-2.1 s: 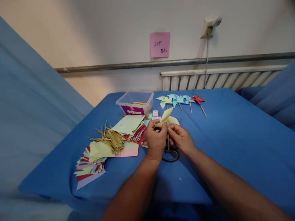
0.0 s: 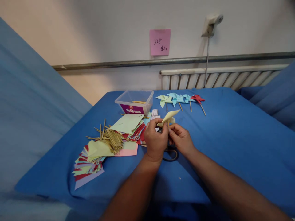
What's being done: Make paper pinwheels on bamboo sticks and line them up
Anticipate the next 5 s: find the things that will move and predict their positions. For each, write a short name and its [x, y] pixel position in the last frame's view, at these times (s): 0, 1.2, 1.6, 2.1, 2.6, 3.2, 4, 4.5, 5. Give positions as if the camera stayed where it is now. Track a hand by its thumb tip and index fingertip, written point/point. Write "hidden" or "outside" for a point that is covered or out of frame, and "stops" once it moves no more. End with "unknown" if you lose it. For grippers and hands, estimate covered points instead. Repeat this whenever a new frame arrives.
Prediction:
right hand: [167, 129]/[167, 133] [171, 130]/[168, 120] [168, 129]/[166, 122] [168, 128]/[165, 121] [167, 129]/[165, 121] [166, 130]/[165, 122] [166, 130]/[165, 127] [166, 130]/[166, 127] [166, 130]/[167, 129]

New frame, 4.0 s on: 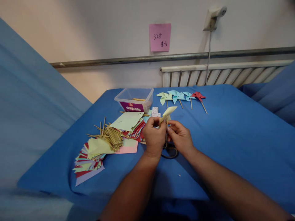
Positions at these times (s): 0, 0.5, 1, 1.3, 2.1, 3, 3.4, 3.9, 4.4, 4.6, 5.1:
right hand: [166, 127]/[165, 124] [166, 127]/[166, 125] [165, 128]/[166, 126] [165, 127]/[166, 127] [167, 128]/[166, 131] [168, 124]/[169, 125] stops

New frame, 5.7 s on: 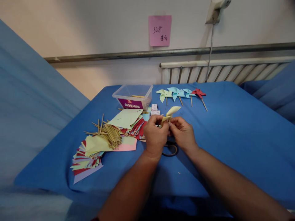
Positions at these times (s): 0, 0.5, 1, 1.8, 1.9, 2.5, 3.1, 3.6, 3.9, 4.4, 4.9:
left hand: [165, 122]/[164, 120] [166, 121]/[165, 119] [166, 121]/[164, 120] [166, 121]/[165, 120] [165, 121]/[165, 119] [165, 121]/[165, 119] [165, 121]/[165, 119] [166, 121]/[165, 118] [167, 120]/[165, 118] [169, 118]/[164, 115] [170, 120]/[164, 117]

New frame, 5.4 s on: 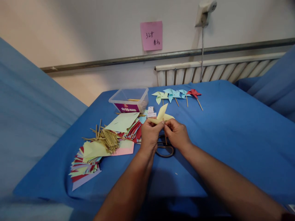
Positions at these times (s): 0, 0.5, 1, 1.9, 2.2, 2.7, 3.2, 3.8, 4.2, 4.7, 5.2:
pale yellow paper pinwheel: [161, 117] [159, 117] [167, 123] [166, 123] [165, 123] [166, 124] [159, 119] [155, 112] [160, 108] [155, 117] [161, 121]
thin bamboo stick: [165, 136] [163, 135] [164, 141] [160, 140] [159, 140] [160, 140] [157, 136] [159, 125] [163, 125] [159, 133] [156, 139]
left hand: [165, 122]/[159, 119] [163, 121]/[158, 121] [171, 127]/[165, 125] [169, 126]/[163, 123] [168, 126]/[162, 123] [168, 126]/[163, 122] [163, 120]/[158, 118] [159, 118]/[153, 113] [151, 116]/[148, 113] [156, 116]/[155, 116] [163, 121]/[162, 121]
right hand: [164, 126]/[164, 129] [162, 126]/[162, 128] [167, 122]/[169, 124] [167, 122]/[171, 125] [166, 122]/[169, 125] [166, 122]/[170, 125] [167, 118]/[166, 121] [157, 129]/[162, 131] [160, 125]/[162, 128] [156, 133]/[159, 136] [163, 123]/[166, 121]

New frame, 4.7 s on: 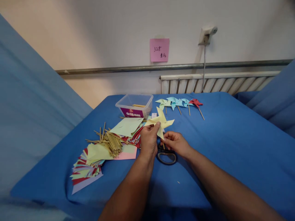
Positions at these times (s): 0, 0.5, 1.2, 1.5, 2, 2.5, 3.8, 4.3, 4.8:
pale yellow paper pinwheel: [161, 123] [165, 127] [167, 128] [165, 127] [165, 127] [165, 126] [165, 126] [165, 126] [171, 128]
left hand: [162, 122]/[161, 122] [168, 127]/[167, 127] [169, 128]/[167, 125] [168, 128]/[165, 124] [170, 128]/[167, 123] [168, 126]/[165, 124] [166, 127]/[162, 126] [167, 128]/[163, 126] [173, 130]/[169, 130]
right hand: [161, 139]/[163, 142] [168, 129]/[170, 127] [170, 127]/[171, 129] [176, 123]/[175, 118] [172, 127]/[170, 122] [172, 127]/[174, 120] [170, 126]/[172, 129] [165, 132]/[167, 131] [170, 127]/[169, 126]

